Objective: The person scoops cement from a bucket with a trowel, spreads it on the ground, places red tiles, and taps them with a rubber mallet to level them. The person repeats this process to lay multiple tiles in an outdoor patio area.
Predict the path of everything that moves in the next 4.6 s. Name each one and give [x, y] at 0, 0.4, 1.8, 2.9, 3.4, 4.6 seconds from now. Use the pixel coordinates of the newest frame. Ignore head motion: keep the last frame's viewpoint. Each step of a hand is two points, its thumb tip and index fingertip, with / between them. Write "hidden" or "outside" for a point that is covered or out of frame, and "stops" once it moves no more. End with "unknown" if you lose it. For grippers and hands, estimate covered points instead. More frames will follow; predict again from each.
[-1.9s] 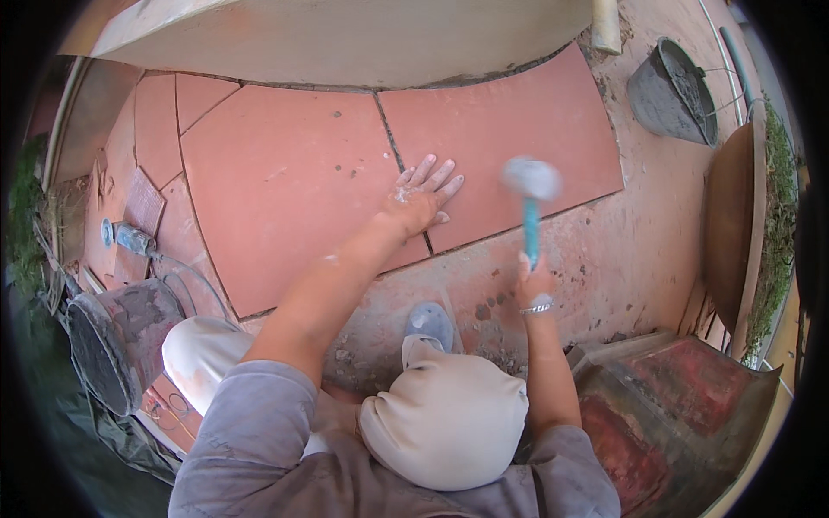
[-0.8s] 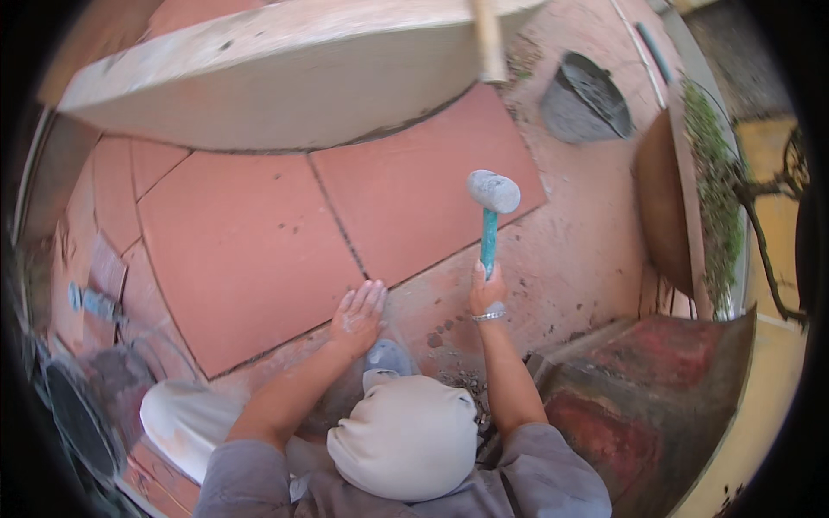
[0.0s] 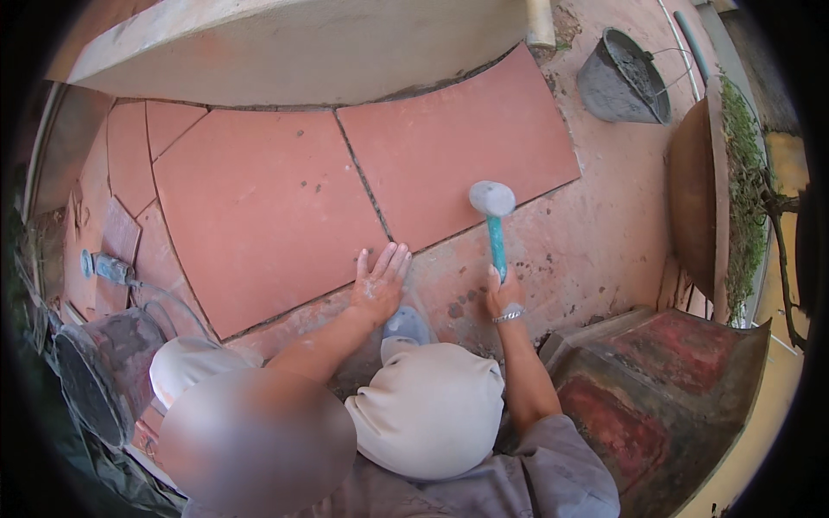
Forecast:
rubber mallet with teal handle: [494, 214] [478, 230] [371, 218] [282, 172] [309, 198] [487, 171]
left hand: [402, 288]/[406, 256] [403, 287]/[407, 255] [355, 283]/[321, 217] [273, 252]/[231, 209] [270, 256]/[230, 210] [265, 254]/[221, 212]
right hand: [489, 270]/[497, 276] [483, 280]/[493, 284] [408, 264]/[426, 258] [308, 209]/[332, 199] [335, 243]/[361, 243] [480, 226]/[484, 235]

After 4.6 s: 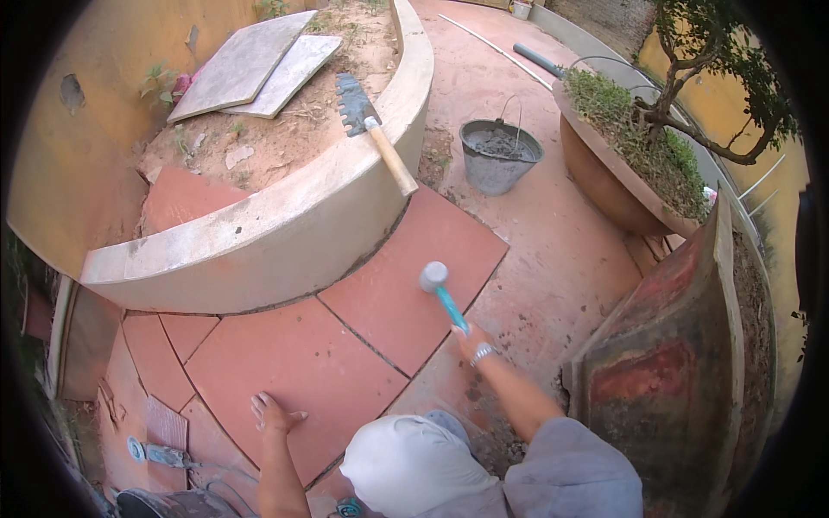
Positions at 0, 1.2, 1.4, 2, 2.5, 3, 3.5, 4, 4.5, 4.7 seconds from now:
notched trowel with wooden handle: [370, 126] [210, 173] [125, 471] [154, 514] [158, 513] [213, 466] [209, 466] [209, 466] [209, 466] hidden
large cement-coated bucket: [162, 506] [162, 506] [162, 506] outside outside outside outside [187, 512] stops
left hand: [306, 418]/[258, 395] outside unknown
right hand: [455, 327]/[464, 332] [294, 188]/[306, 159] [173, 414]/[167, 398] [186, 441]/[181, 425] [206, 459]/[188, 456] [300, 411]/[298, 398] [303, 397]/[307, 382] [197, 475]/[204, 445] unknown

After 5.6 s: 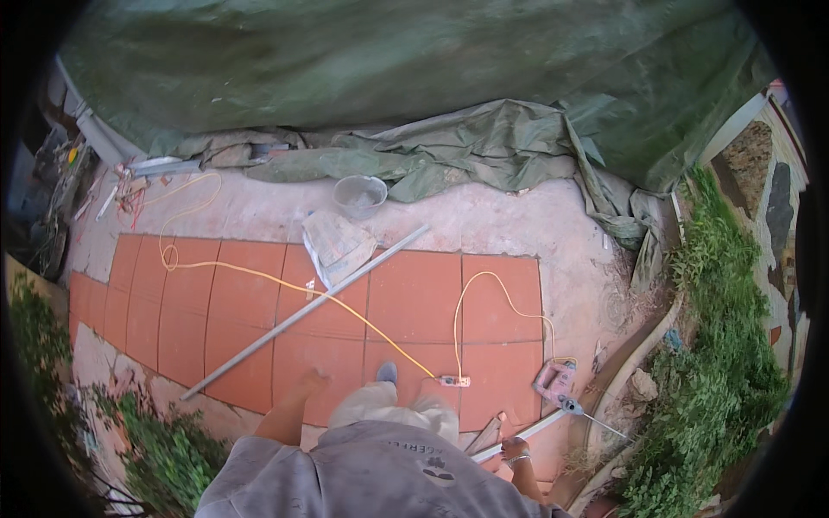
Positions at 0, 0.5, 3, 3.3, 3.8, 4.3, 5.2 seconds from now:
pointed trowel with wooden handle: hidden hidden [490, 190] [523, 187] [547, 272] [509, 371] outside
left hand: [331, 378]/[319, 374] [368, 256]/[358, 256] [488, 188]/[492, 193] [525, 191]/[541, 199] [537, 261]/[547, 264] [507, 367]/[517, 370] outside
right hand: [495, 446]/[500, 444] [501, 391]/[507, 386] [397, 255]/[386, 254] [381, 263]/[372, 264] [345, 316]/[343, 314] [332, 398]/[328, 391] outside

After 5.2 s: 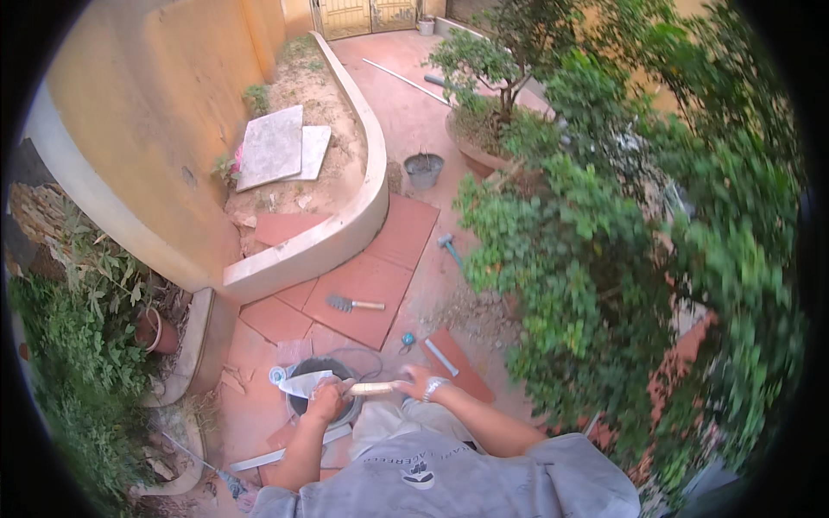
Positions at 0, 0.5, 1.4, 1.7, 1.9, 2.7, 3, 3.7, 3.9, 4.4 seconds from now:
pointed trowel with wooden handle: [334, 386] [353, 223] [438, 138] hidden hidden hidden hidden [441, 82] [433, 80] [402, 102]
left hand: [349, 399]/[353, 383] [360, 262]/[347, 245] [360, 138]/[355, 142] [420, 67]/[418, 68] [438, 64]/[440, 69] [429, 41]/[437, 46] [432, 43]/[438, 49] [422, 64]/[421, 68] [426, 66]/[425, 70] [430, 84]/[429, 87]
right hand: [394, 386]/[404, 373] [374, 240]/[379, 236] [445, 148]/[453, 154] unknown

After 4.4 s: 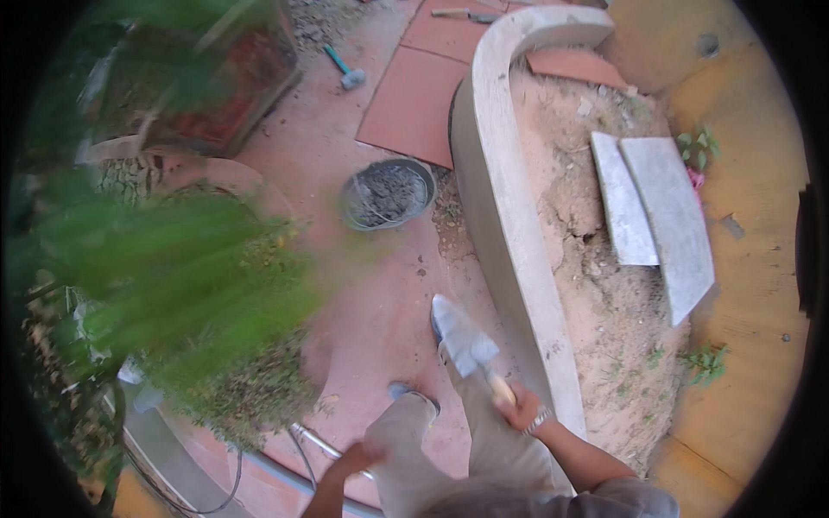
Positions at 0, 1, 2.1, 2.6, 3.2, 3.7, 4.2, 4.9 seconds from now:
pointed trowel with wooden handle: [471, 347] [447, 212] [450, 251] [445, 209] [442, 188] [425, 178] [424, 202] [430, 258]
small gray mortar bucket with wire handle: [387, 196] [379, 240] [390, 263] [390, 263] [374, 261] stops
left hand: [385, 456]/[388, 449] [339, 236]/[346, 252] [380, 259]/[370, 246] [355, 272]/[327, 262] [346, 257]/[320, 255] stops
right hand: [492, 405]/[500, 390] [451, 251]/[457, 239] [453, 286]/[458, 275] [448, 236]/[452, 229] [447, 219]/[451, 208] [433, 208]/[432, 201] [431, 239]/[437, 225] [445, 290]/[444, 279]

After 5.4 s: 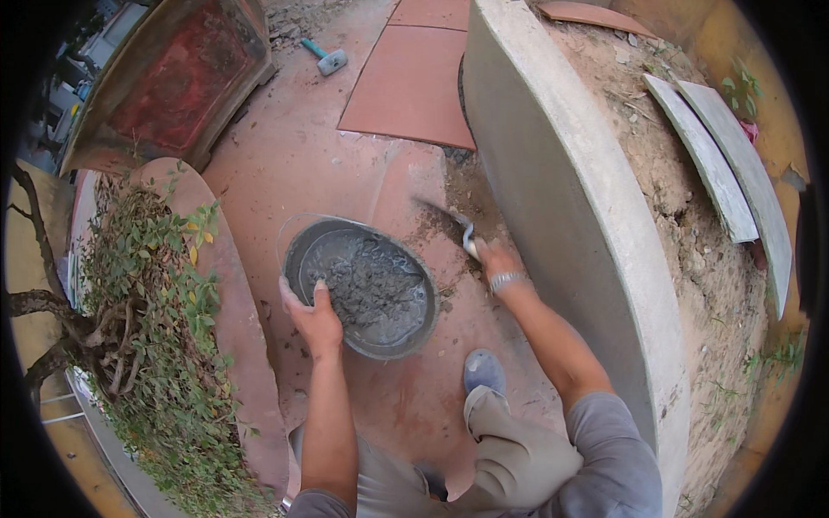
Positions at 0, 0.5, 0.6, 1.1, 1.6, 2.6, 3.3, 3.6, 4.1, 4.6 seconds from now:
pointed trowel with wooden handle: [456, 223] [472, 305] [475, 311] [501, 307] [485, 284] [521, 371] stops
small gray mortar bucket with wire handle: [359, 287] [361, 289] [361, 289] [360, 289] [359, 288] [366, 282] [356, 284] [360, 344] [387, 502] [383, 487]
left hand: [320, 285]/[283, 277] [318, 284]/[285, 275] [317, 284]/[285, 276] [318, 283]/[284, 274] [321, 286]/[284, 276] [330, 243]/[274, 228] [368, 324]/[357, 355] [372, 440]/[354, 469] outside [335, 331]/[330, 325]
right hand: [489, 259]/[478, 245] [504, 340]/[495, 324] [502, 351]/[496, 330] [523, 360]/[520, 336] [494, 353]/[497, 325] [558, 353]/[562, 329] [561, 185]/[580, 136] [560, 188]/[581, 136] [564, 189]/[585, 137] [566, 195]/[588, 142]

